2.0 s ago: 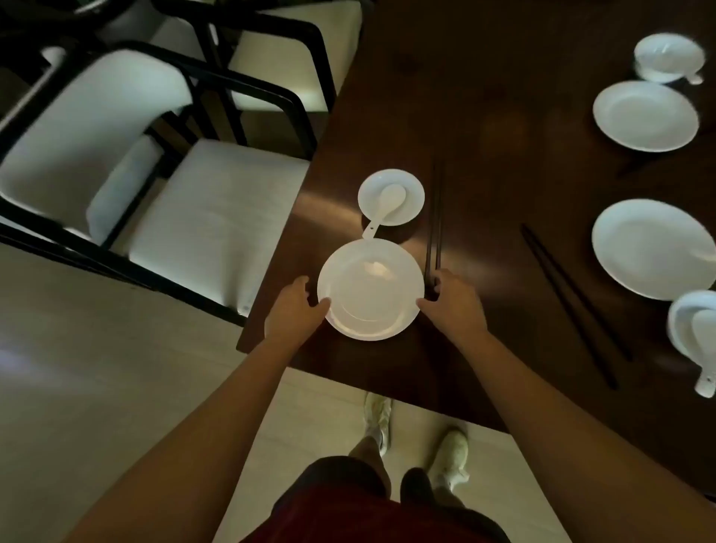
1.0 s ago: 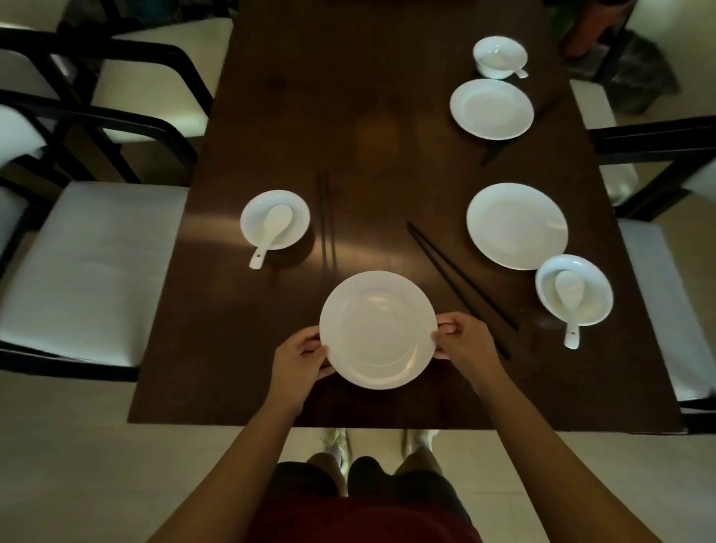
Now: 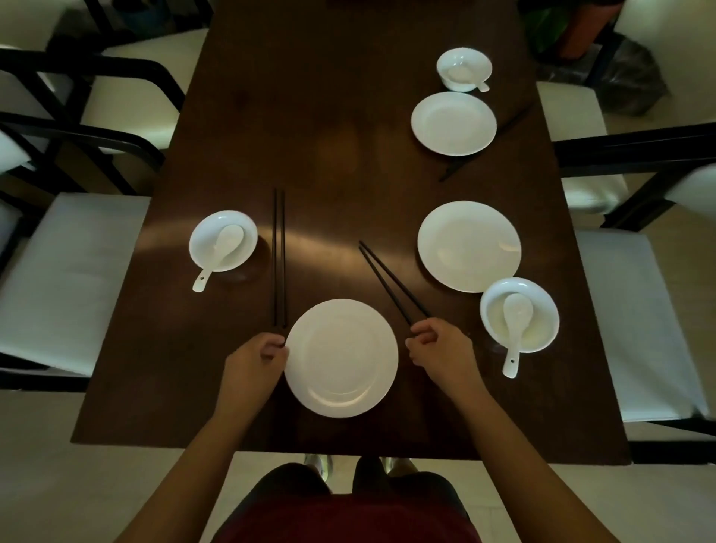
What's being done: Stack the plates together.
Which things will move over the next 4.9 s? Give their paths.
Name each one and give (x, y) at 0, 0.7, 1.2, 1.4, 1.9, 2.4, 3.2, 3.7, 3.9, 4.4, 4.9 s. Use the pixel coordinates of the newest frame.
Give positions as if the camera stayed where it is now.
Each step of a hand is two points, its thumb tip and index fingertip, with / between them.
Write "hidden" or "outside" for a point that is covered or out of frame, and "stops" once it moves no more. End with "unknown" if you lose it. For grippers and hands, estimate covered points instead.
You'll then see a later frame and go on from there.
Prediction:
white plate: (469, 246) (464, 249) (382, 260) (347, 322) (347, 354) (351, 351) (334, 381) stops
white plate: (453, 123) (453, 123) (453, 123) (453, 123) (453, 123) (453, 123) (453, 123) (451, 126) (451, 128) (427, 155) (352, 315)
left hand: (285, 349)/(285, 342) (421, 250)/(422, 239) (332, 270)/(333, 251) (293, 339)/(295, 320) (290, 369)/(286, 352) (286, 355)/(285, 347) (383, 135)/(382, 140) (414, 124)/(400, 117) (414, 136)/(407, 124) (384, 163)/(378, 145) (303, 330)/(299, 305)
right hand: (407, 337)/(410, 330) (512, 249)/(513, 239) (441, 259)/(435, 242) (400, 313)/(394, 300) (393, 347)/(389, 335) (393, 349)/(395, 333) (485, 152)/(489, 150) (493, 135)/(499, 131) (493, 138)/(491, 137) (469, 171)/(472, 160) (403, 326)/(407, 316)

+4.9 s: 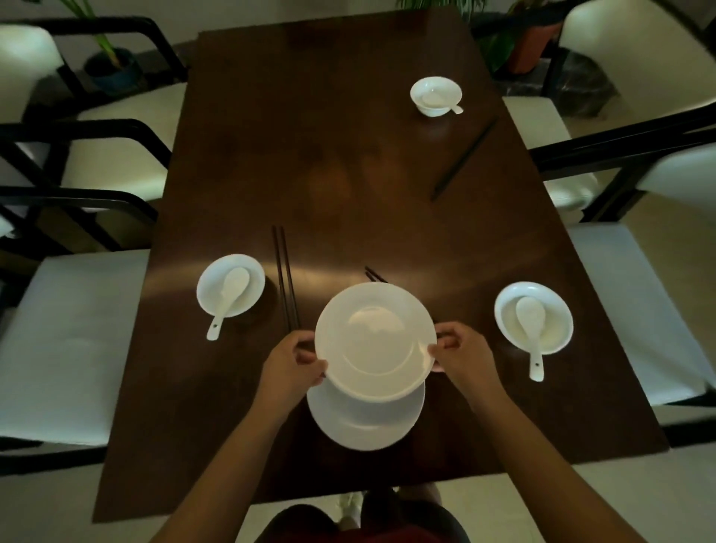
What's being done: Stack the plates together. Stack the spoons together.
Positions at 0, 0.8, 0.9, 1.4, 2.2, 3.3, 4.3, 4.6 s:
white plate: (375, 341) (365, 376) stops
white ceramic spoon: (229, 298) (229, 298) (229, 298) (229, 298) (233, 296) (453, 325) (479, 310) (479, 316)
white ceramic spoon: (533, 333) (533, 333) (533, 333) (533, 333) (533, 333) (536, 332) (502, 308) (498, 316)
left hand: (327, 363)/(319, 339) (316, 399)/(315, 380) (316, 400)/(313, 381) (313, 398)/(305, 374) (224, 327)/(227, 327) (452, 361)/(454, 350) (490, 338)/(492, 329) (480, 346)/(491, 338)
right hand: (426, 345)/(428, 334) (410, 382)/(419, 370) (411, 385)/(419, 371) (410, 388)/(419, 374) (367, 375)/(375, 339) (545, 357)/(550, 365) (498, 338)/(502, 348) (500, 319)/(506, 330)

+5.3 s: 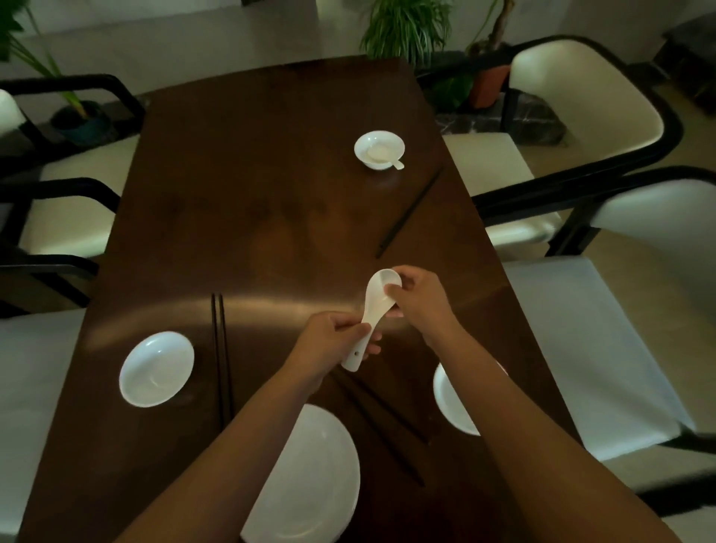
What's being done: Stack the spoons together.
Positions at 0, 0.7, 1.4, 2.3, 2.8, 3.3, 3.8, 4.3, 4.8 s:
white ceramic spoon: (374, 313) (326, 247) (338, 259) (340, 260) (344, 288) hidden hidden hidden hidden
white ceramic spoon: (386, 157) (384, 155) (335, 223) (350, 256) (348, 284) (264, 362) (156, 484) (154, 495) (152, 491)
left hand: (371, 321)/(374, 318) (329, 251)/(330, 250) (336, 250)/(339, 249) (338, 276)/(347, 264) (335, 300)/(351, 292) (251, 399)/(255, 384) (139, 527)/(153, 511) (137, 534)/(148, 520) (92, 485)/(85, 478)
right hand: (387, 283)/(384, 270) (392, 162)/(401, 167) (350, 256)/(349, 252) (337, 291)/(341, 303) (356, 255)/(347, 239) (262, 335)/(266, 331) (163, 447)/(163, 442) (163, 455)/(165, 450) (183, 394)/(194, 391)

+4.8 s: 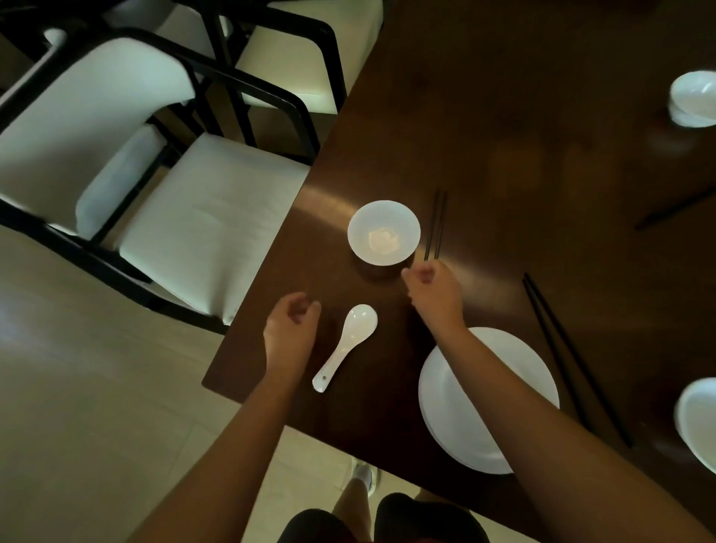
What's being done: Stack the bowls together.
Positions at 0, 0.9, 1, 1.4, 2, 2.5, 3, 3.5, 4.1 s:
small white bowl: (384, 233) (530, 263) (611, 305) outside outside (680, 390) (512, 387) (502, 398) (507, 404)
small white bowl: (698, 421) (698, 421) (698, 421) (698, 421) (693, 429) (631, 384) (489, 384) (482, 392) hidden
left hand: (315, 303)/(304, 294) (502, 275)/(500, 243) (565, 303)/(563, 269) (702, 402)/(703, 376) (687, 398)/(672, 380) (611, 364)/(606, 349) (465, 381)/(466, 364) (457, 392)/(460, 377) (558, 265)/(559, 275)
right hand: (403, 268)/(409, 270) (563, 294)/(577, 275) (634, 336)/(649, 316) outside outside (692, 420)/(697, 386) (539, 403)/(542, 368) (526, 409)/(535, 378) (651, 324)/(646, 313)

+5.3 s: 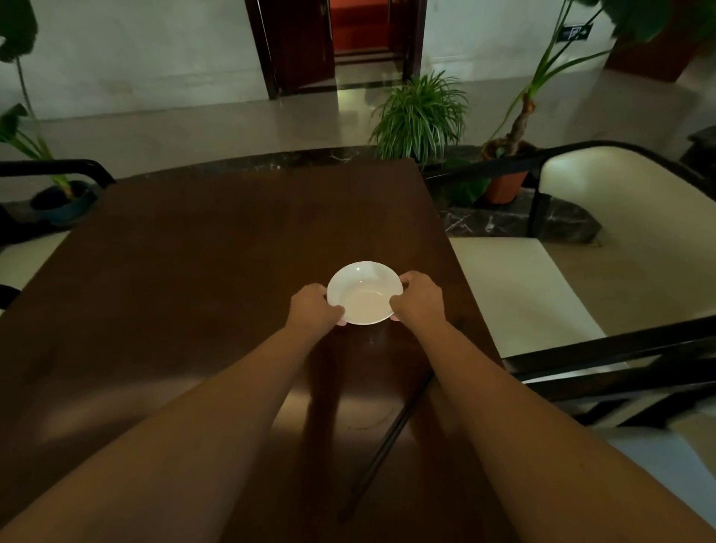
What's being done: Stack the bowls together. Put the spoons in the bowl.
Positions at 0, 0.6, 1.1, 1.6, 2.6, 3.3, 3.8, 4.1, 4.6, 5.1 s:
small white bowl: (365, 292) (204, 428) hidden hidden hidden hidden hidden hidden hidden hidden
left hand: (336, 312)/(329, 302) (102, 478)/(114, 444) unknown
right hand: (399, 303)/(399, 285) (266, 454)/(280, 398) unknown

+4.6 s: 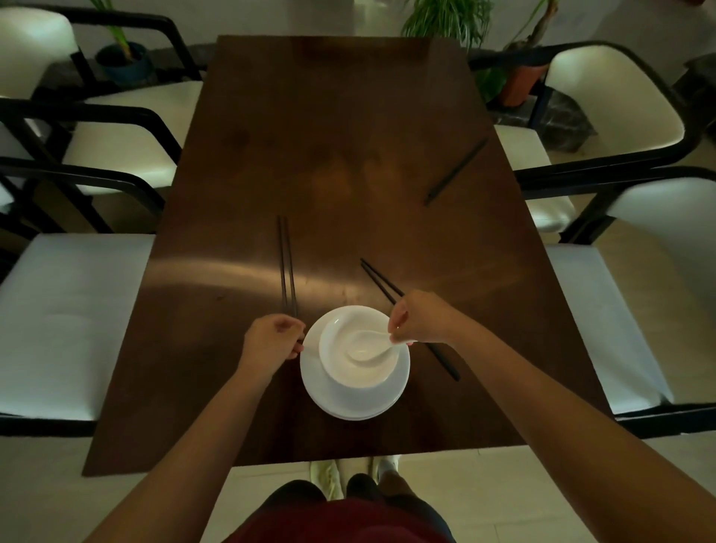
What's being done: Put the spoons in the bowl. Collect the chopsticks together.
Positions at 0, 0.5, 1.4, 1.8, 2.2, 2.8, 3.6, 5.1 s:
pair of black chopsticks: (288, 271) (288, 271) (281, 276) (294, 269) (303, 266) (342, 224) (349, 240) (342, 195)
pair of black chopsticks: (397, 299) (397, 299) (411, 298) (402, 281) (390, 259) (351, 214) (354, 230) (349, 184)
pair of black chopsticks: (455, 171) (455, 171) (455, 171) (455, 171) (455, 171) (455, 171) (455, 171) (420, 190)
left hand: (298, 325)/(304, 326) (288, 302)/(285, 309) (284, 287)/(275, 287) (301, 278)/(285, 284) (298, 275)/(297, 276) (346, 227)/(356, 221) (355, 226)/(370, 228) (346, 197)/(353, 191)
right hand: (391, 336)/(390, 332) (400, 297)/(412, 295) (408, 302)/(412, 296) (400, 289)/(404, 284) (384, 261)/(386, 258) (344, 210)/(346, 201) (345, 207)/(343, 220) (419, 200)/(428, 202)

